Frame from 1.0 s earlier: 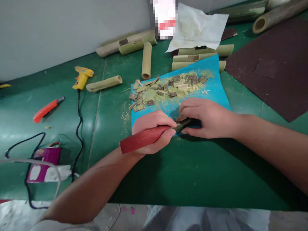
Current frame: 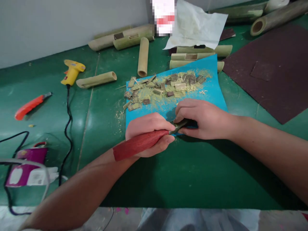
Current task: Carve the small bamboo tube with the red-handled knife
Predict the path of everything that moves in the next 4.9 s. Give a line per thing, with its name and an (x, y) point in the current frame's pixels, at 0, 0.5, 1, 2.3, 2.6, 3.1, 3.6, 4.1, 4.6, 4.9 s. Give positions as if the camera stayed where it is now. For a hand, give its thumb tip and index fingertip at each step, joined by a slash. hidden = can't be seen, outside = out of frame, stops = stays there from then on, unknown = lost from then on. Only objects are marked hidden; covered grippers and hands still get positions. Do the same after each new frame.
red-handled carving knife: (141, 142) (141, 143) (140, 143) (126, 141) (124, 142) (139, 136) (139, 137) (131, 141) (124, 144) (129, 141)
left hand: (177, 138)/(177, 134) (176, 137)/(176, 134) (175, 136)/(175, 134) (161, 129)/(161, 138) (159, 130)/(158, 138) (173, 131)/(172, 131) (172, 131)/(172, 132) (165, 127)/(165, 136) (160, 130)/(159, 139) unknown

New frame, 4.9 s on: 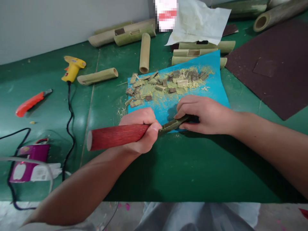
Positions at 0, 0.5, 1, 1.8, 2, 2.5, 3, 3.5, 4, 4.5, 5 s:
red-handled carving knife: (133, 135) (141, 131) (141, 140) (142, 136) (142, 137) (127, 139) (134, 136) (141, 133) (142, 133) (142, 134) (141, 135)

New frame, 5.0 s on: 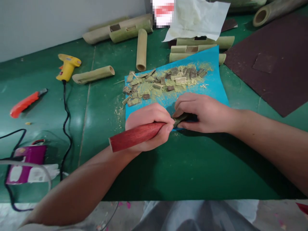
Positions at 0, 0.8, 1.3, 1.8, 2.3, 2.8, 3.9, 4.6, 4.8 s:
red-handled carving knife: (138, 135) (125, 141) (131, 137) (138, 132) (141, 134) (131, 135) (139, 130) (139, 129) (140, 133)
left hand: (173, 124)/(174, 129) (163, 125)/(160, 135) unknown

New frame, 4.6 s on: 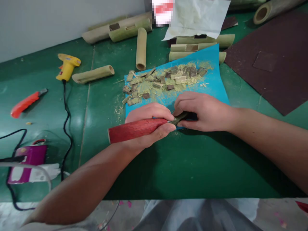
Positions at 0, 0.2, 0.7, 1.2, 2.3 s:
red-handled carving knife: (139, 128) (140, 133) (128, 141) (127, 133) (132, 142)
left hand: (178, 126)/(174, 124) (175, 120)/(175, 127) (166, 123)/(161, 133) (169, 129)/(166, 126) (169, 125)/(166, 135)

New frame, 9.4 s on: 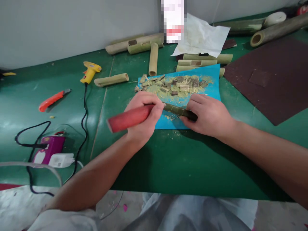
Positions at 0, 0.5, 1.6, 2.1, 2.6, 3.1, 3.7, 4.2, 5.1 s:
red-handled carving knife: (135, 116) (152, 91) (150, 93) (156, 92) (161, 83) (160, 83) stops
left hand: (162, 103)/(161, 109) (175, 83)/(169, 99) (170, 84)/(167, 101) (177, 85)/(169, 100) (178, 81)/(170, 96) (177, 84)/(170, 98) (179, 80)/(172, 98) (180, 83)/(173, 98) (179, 79)/(172, 97)
right hand: (183, 115)/(188, 114) (182, 117)/(185, 114) (180, 119)/(182, 116) (179, 119)/(183, 117) (180, 118)/(183, 115) (177, 117)/(181, 115) stops

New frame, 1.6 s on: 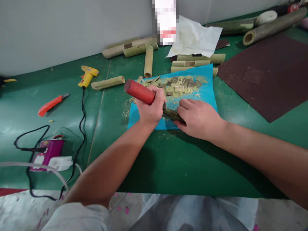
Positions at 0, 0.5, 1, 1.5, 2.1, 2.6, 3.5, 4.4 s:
red-handled carving knife: (144, 94) (150, 93) (154, 84) (153, 85) (150, 88) stops
left hand: (163, 85)/(161, 102) (170, 86)/(164, 100) (172, 82)/(165, 97) (171, 84)/(164, 99) (171, 81)/(166, 99) (173, 84)/(167, 99) (172, 80)/(166, 98) (174, 78)/(167, 98)

